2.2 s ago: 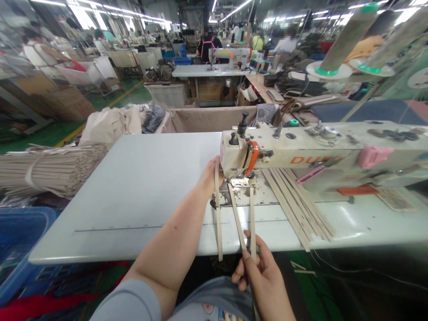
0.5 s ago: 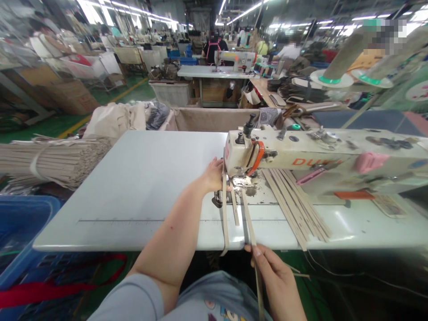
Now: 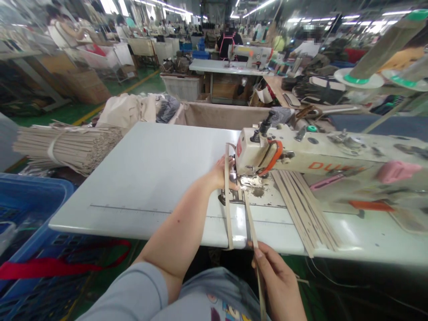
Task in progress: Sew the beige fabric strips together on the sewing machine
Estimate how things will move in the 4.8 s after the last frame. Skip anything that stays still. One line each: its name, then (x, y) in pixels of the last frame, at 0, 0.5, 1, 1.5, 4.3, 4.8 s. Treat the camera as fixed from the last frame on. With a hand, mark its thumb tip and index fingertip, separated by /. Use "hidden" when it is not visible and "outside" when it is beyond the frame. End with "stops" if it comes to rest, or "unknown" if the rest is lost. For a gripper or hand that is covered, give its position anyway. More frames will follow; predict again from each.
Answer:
beige fabric strip: (227, 196) (222, 197) (220, 200) (218, 202) hidden hidden
beige fabric strip: (253, 236) (253, 237) (247, 230) (246, 224) (221, 206) (223, 204)
bunch of beige fabric strips: (303, 210) (303, 210) (303, 210) (303, 210) (295, 210) (304, 236)
left hand: (236, 188)/(238, 163) (233, 180)/(232, 162) unknown
right hand: (253, 247)/(248, 243) (255, 245)/(249, 241) (250, 235)/(245, 228) (248, 227)/(245, 217) (301, 225)/(301, 225) (295, 231)/(295, 243)

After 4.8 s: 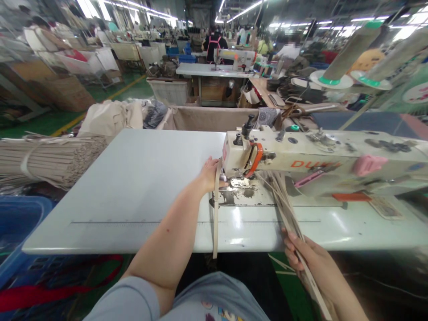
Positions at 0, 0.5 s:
left hand: (224, 184)/(225, 163) (226, 171)/(233, 165)
right hand: (284, 229)/(285, 239) (275, 252)/(276, 250)

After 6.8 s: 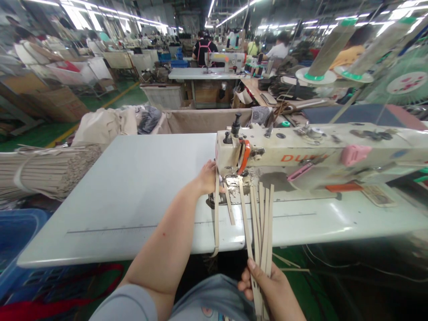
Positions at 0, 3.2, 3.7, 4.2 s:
bunch of beige fabric strips: (262, 241) (249, 233) (250, 234) (253, 241)
right hand: (248, 254)/(246, 272) (240, 249)/(237, 266) (241, 249)/(238, 264) (244, 263)/(238, 258)

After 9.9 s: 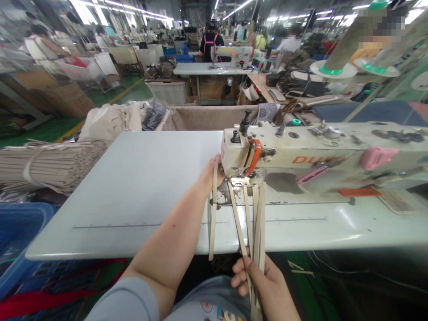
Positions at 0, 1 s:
left hand: (228, 169)/(231, 164) (226, 190)/(228, 165)

